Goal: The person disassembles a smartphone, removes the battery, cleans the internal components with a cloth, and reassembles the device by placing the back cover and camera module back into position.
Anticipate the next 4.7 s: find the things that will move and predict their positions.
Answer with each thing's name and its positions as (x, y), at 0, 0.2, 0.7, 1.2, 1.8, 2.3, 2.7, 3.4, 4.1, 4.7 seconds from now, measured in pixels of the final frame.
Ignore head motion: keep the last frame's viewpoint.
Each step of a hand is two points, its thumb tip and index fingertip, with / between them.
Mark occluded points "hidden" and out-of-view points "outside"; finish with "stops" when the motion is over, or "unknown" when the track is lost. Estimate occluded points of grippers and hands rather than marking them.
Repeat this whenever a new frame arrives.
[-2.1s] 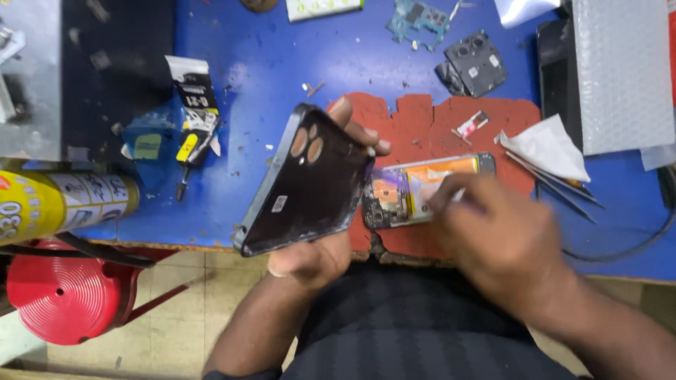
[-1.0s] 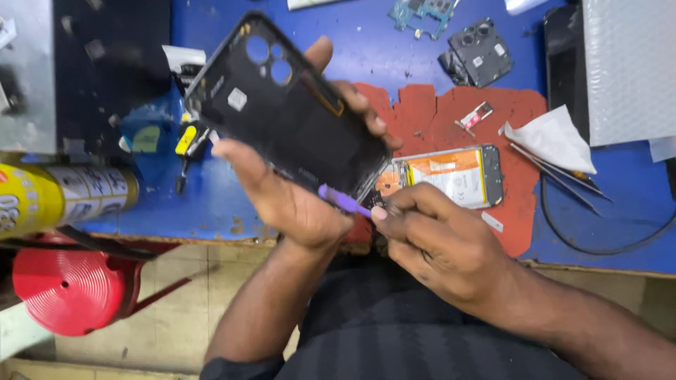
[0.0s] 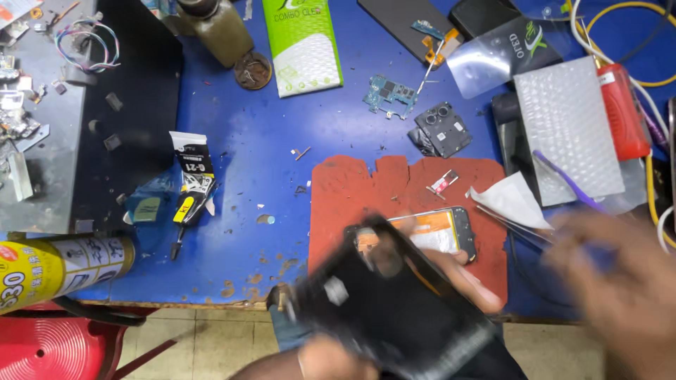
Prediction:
black phone back cover: (389, 304) (420, 313) (440, 279) (420, 292) (420, 318) (423, 326) (423, 328) (422, 329) (422, 327) (423, 324)
purple toothbrush: (576, 188) (571, 227) stops
left hand: (314, 326)/(380, 217) (363, 323)/(384, 217) (368, 264)/(371, 238) (369, 331)/(386, 294) (383, 347)/(384, 332) (383, 353)/(394, 306) (386, 346)/(393, 298) (378, 344)/(390, 298) (378, 355)/(391, 294) (377, 348)/(391, 303)
right hand: (561, 242)/(562, 214) (485, 340)/(445, 282) (489, 285)/(409, 272) (467, 308)/(452, 287) (470, 338)/(423, 291) (469, 346)/(424, 299) (472, 350)/(423, 301) (472, 358)/(425, 307) (470, 361)/(414, 305) (467, 351)/(413, 299)

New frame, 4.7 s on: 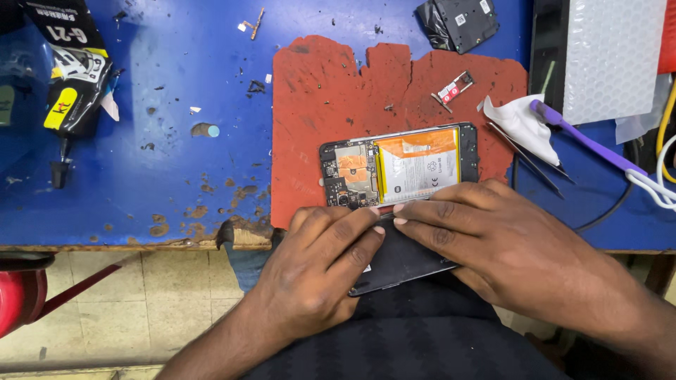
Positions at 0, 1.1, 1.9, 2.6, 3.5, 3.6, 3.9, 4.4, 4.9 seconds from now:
left hand: (353, 277)/(378, 231) (348, 270)/(375, 225) (355, 269)/(377, 222) (359, 269)/(379, 215) (374, 237)/(374, 215) (373, 236)/(374, 215) (372, 237)/(374, 215) (361, 247)/(375, 221) (371, 240)/(374, 216)
right hand: (450, 276)/(400, 223) (477, 261)/(410, 215) (468, 255)/(415, 220) (462, 258)/(412, 220) (459, 252)/(407, 217) (459, 250)/(408, 215) (456, 247)/(409, 210) (452, 258)/(418, 214) (452, 258)/(414, 208)

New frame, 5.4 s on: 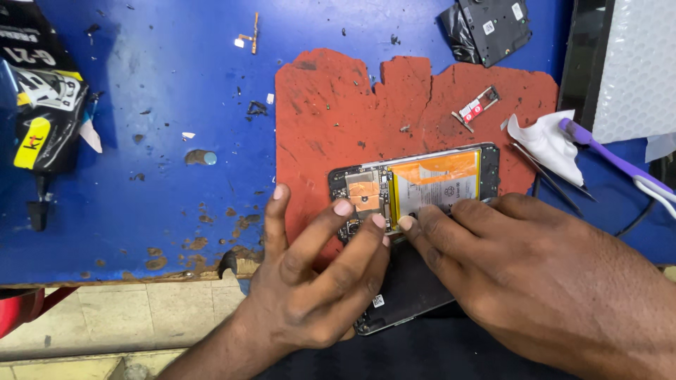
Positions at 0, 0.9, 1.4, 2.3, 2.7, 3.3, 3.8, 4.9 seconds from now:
black phone back cover: (421, 277) (420, 280) (417, 273) (421, 236) stops
opened smartphone with exposed battery: (414, 190) (414, 190) (414, 190) (424, 158) (428, 151) stops
black camera cover plate: (492, 25) (492, 25) (492, 25) (492, 25) (492, 25) outside outside (436, 123)
left hand: (366, 255)/(380, 246) (358, 247)/(382, 235) (364, 256)/(381, 235) (334, 246)/(345, 216) (381, 287)/(350, 215) (375, 282)/(358, 213) (345, 223)/(325, 177) (394, 131)/(401, 87)
right hand: (465, 282)/(426, 222) (466, 282)/(424, 225) (463, 280)/(421, 226) (456, 250)/(425, 198) (441, 286)/(438, 203) (482, 32)/outside outside (416, 194)/(466, 115)

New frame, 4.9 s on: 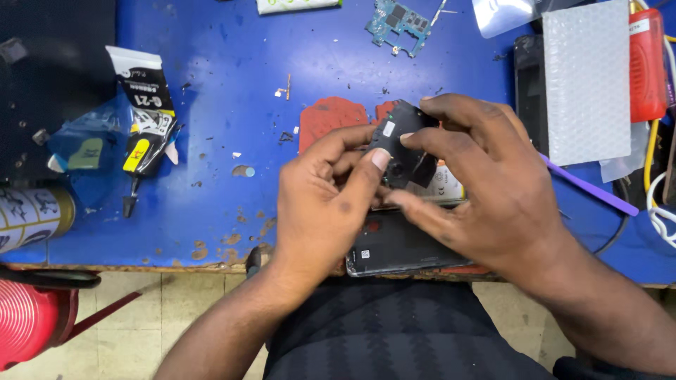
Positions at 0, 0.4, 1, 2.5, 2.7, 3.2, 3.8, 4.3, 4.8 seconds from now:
black camera cover plate: (406, 146) (394, 161) (366, 180) (376, 178) (375, 179) (375, 180) stops
left hand: (381, 154)/(386, 130) (322, 159)/(318, 129) (308, 193)/(304, 166) (358, 215)/(363, 159) (358, 215)/(364, 157) (356, 219)/(363, 154) (356, 217)/(362, 152) (359, 216)/(360, 147) (362, 213)/(352, 147)
right hand: (399, 197)/(422, 139) (400, 203)/(388, 154) (381, 220)/(359, 191) (379, 206)/(368, 180) (374, 209)/(367, 183) (373, 218)/(367, 188) (373, 224)/(381, 204) (388, 213)/(374, 196) (390, 214)/(378, 193)

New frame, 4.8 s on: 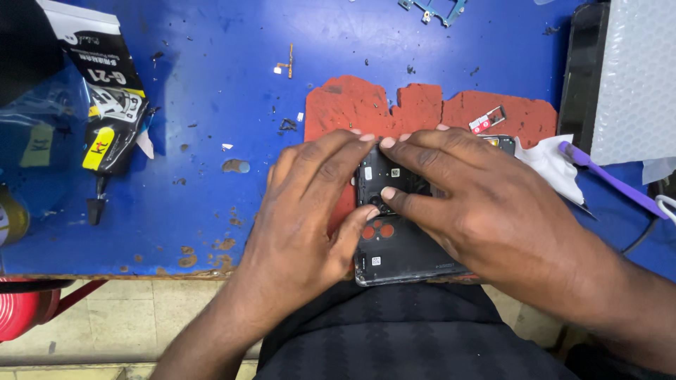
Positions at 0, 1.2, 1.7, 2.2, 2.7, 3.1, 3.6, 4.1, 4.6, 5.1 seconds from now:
purple toothbrush: (615, 182) (615, 182) (615, 182) (615, 182) (615, 182) (615, 182) outside outside (659, 164) (655, 145)
bubble wrap pouch: (639, 76) (639, 76) (639, 76) (639, 76) (639, 76) (639, 76) (639, 76) outside stops
clear plastic bag: (659, 171) (659, 171) (659, 171) (659, 171) (659, 171) (659, 171) (659, 171) (640, 131) (646, 131) (646, 131)
left hand: (371, 214)/(364, 138) (378, 219)/(371, 148) (389, 216)/(394, 156) (386, 201)/(403, 149) (384, 194)/(408, 144) (386, 195)/(407, 144) (383, 194)/(407, 143) stops
right hand: (405, 218)/(392, 192) (429, 204)/(408, 176) (593, 129)/(579, 124) outside outside outside (586, 190)/(610, 160) (664, 152)/outside (653, 164)/(672, 147) (654, 165)/(674, 153)

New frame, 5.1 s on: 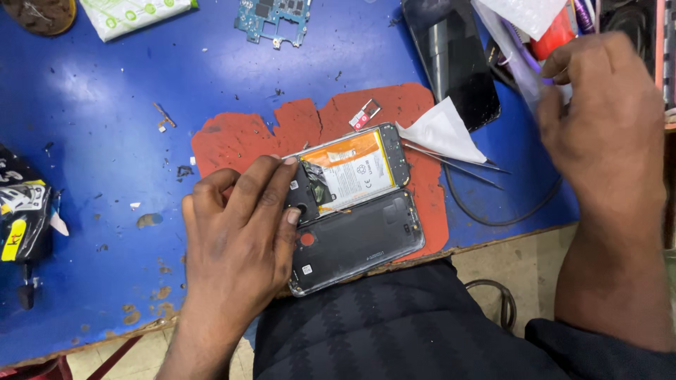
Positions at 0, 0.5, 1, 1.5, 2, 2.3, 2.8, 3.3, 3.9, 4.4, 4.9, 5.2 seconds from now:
bubble wrap pouch: (526, 13) (526, 13) (526, 13) (526, 13) (526, 13) (526, 13) outside outside stops
clear plastic bag: (520, 69) (520, 69) (520, 69) (520, 69) (520, 69) (545, 55) (511, 44) (515, 66) stops
purple metal screwdriver: hidden hidden hidden hidden hidden (532, 84) (516, 91) (544, 51) (321, 157) (313, 159) (311, 164) (317, 163)
left hand: (289, 212)/(289, 163) (289, 212)/(289, 163) (290, 213)/(290, 164) (288, 211)/(288, 161) (287, 211)/(288, 163) (288, 215)/(287, 167) (290, 220)/(288, 172) (294, 220)/(288, 172) (282, 227)/(274, 176) stops
right hand: (555, 95)/(558, 80) (575, 82)/(598, 65) (595, 13)/(591, 5) (588, 81)/(591, 77) (567, 97)/(577, 79) (579, 89)/(580, 85) (522, 104)/(532, 90) (571, 51)/(559, 34) (324, 165)/(318, 145) (317, 167)/(313, 146) (311, 170)/(311, 153) (311, 187)/(305, 159)

